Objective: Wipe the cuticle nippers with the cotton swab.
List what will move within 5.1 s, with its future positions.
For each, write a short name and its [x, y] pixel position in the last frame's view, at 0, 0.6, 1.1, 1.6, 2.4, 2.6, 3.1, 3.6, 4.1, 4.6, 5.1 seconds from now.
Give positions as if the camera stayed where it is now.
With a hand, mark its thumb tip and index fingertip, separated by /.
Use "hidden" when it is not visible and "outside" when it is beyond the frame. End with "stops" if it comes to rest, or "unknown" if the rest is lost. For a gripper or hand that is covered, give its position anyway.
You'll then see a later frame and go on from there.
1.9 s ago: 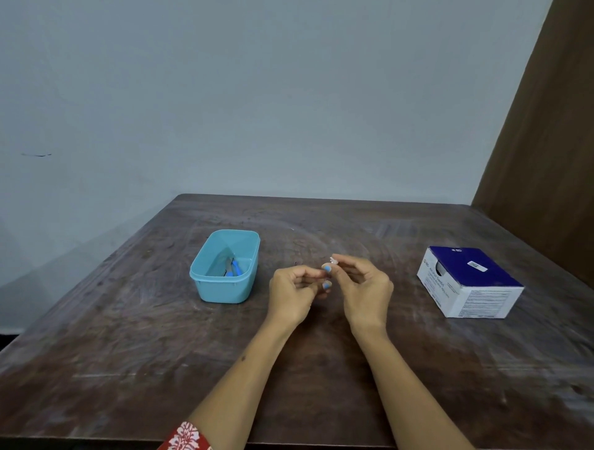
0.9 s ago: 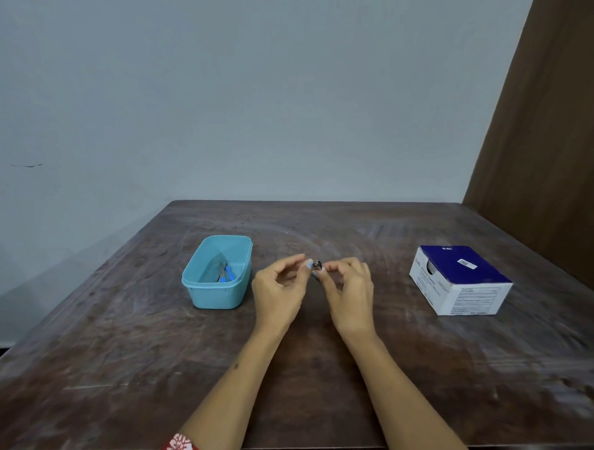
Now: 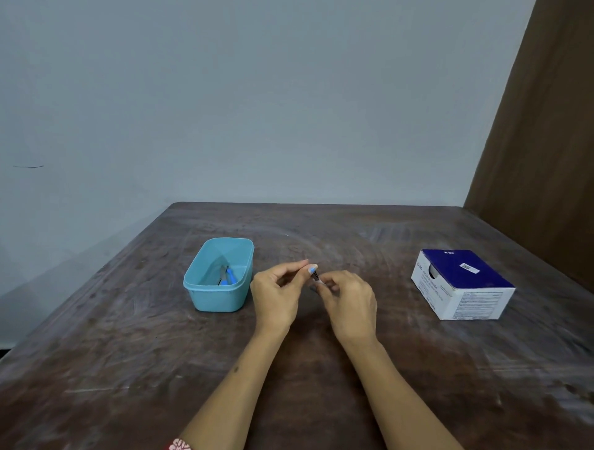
small metal cuticle nippers: [315, 276] [304, 264] [315, 272] [317, 282] [319, 284] [319, 284] [323, 281] [320, 284] [319, 286] [325, 282] [309, 263]
white cotton swab: [317, 283] [319, 281] [319, 265] [323, 269] [322, 272] [322, 271] [328, 268] [322, 274] [322, 275] [332, 269] [342, 267]
left hand: [313, 269]/[309, 258] [310, 270]/[308, 267] [316, 281]/[316, 271] [318, 287]/[325, 276] [317, 288]/[323, 281] [318, 287]/[322, 278] [322, 288]/[326, 279] [319, 287]/[325, 279] [318, 289]/[324, 281] [327, 291]/[326, 284] [312, 271]/[308, 260]
right hand: [316, 284]/[317, 282] [321, 280]/[315, 274] [329, 269]/[319, 258] [320, 273]/[322, 265] [320, 278]/[321, 263] [321, 274]/[320, 260] [323, 274]/[325, 265] [323, 275]/[321, 265] [320, 277]/[321, 267] [328, 269]/[331, 265] [349, 269]/[348, 258]

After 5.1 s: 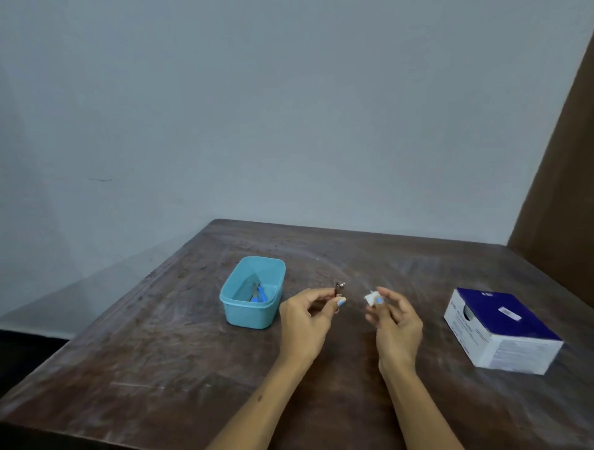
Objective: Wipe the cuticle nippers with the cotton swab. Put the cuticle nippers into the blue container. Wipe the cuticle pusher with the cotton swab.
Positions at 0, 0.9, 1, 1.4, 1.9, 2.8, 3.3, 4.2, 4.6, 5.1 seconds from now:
small metal cuticle nippers: [339, 290] [275, 293] [269, 294] [245, 295] stops
white cotton swab: [372, 298] [361, 306] [361, 307] [365, 303] [358, 300] [347, 290] [343, 289] [353, 278] [354, 278] [344, 288]
slim metal cuticle pusher: hidden [317, 309] [317, 309] [326, 297] [336, 282] [348, 282] [346, 282] [352, 290] [354, 290] [347, 282]
left hand: [342, 299]/[338, 288] [254, 290]/[249, 279] [255, 284]/[256, 273] [314, 314]/[316, 307] [324, 297]/[330, 285] [341, 304]/[343, 290] [338, 305]/[345, 291] [341, 310]/[350, 302] [341, 312]/[352, 304] [337, 307]/[348, 295]
right hand: [379, 300]/[378, 290] [367, 290]/[367, 294] [366, 291]/[366, 296] [367, 305]/[370, 292] [357, 294]/[362, 294] [358, 292]/[355, 278] [345, 288]/[346, 286] [355, 282]/[354, 279] [356, 282]/[354, 277] [347, 289]/[345, 285]

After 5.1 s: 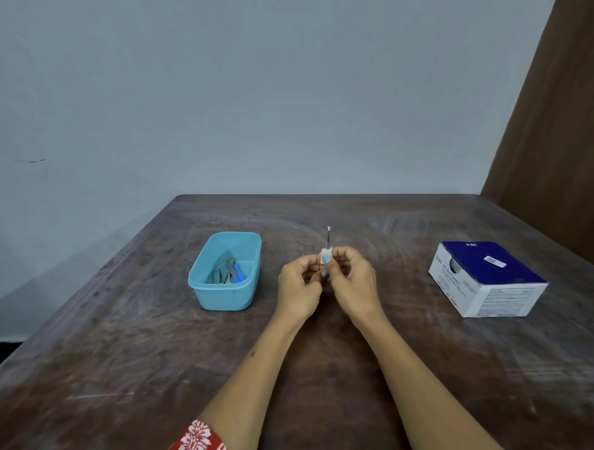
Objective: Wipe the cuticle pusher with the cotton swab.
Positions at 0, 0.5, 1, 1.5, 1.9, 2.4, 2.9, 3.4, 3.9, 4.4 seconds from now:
white cotton swab: [326, 255] [339, 241] [338, 245] [332, 250] [332, 249] [341, 241] [339, 243] [328, 251] [332, 249] hidden
slim metal cuticle pusher: [328, 248] [337, 257] [337, 255] [334, 249] [334, 248] [341, 254] [339, 256] [331, 247] [336, 247] [319, 256]
left hand: [319, 276]/[330, 262] [326, 281]/[338, 271] [326, 280]/[337, 270] [325, 277]/[337, 264] [326, 277]/[336, 264] [334, 276]/[340, 266] [333, 275]/[338, 266] [327, 272]/[332, 258] [327, 269]/[329, 252] [315, 248]/[315, 243]
right hand: [328, 255]/[327, 251] [341, 245]/[339, 240] [339, 249]/[338, 244] [334, 251]/[332, 248] [333, 252]/[329, 251] [342, 243]/[341, 239] [341, 245]/[338, 246] [330, 252]/[327, 252] [333, 251]/[333, 249] [320, 270]/[321, 272]

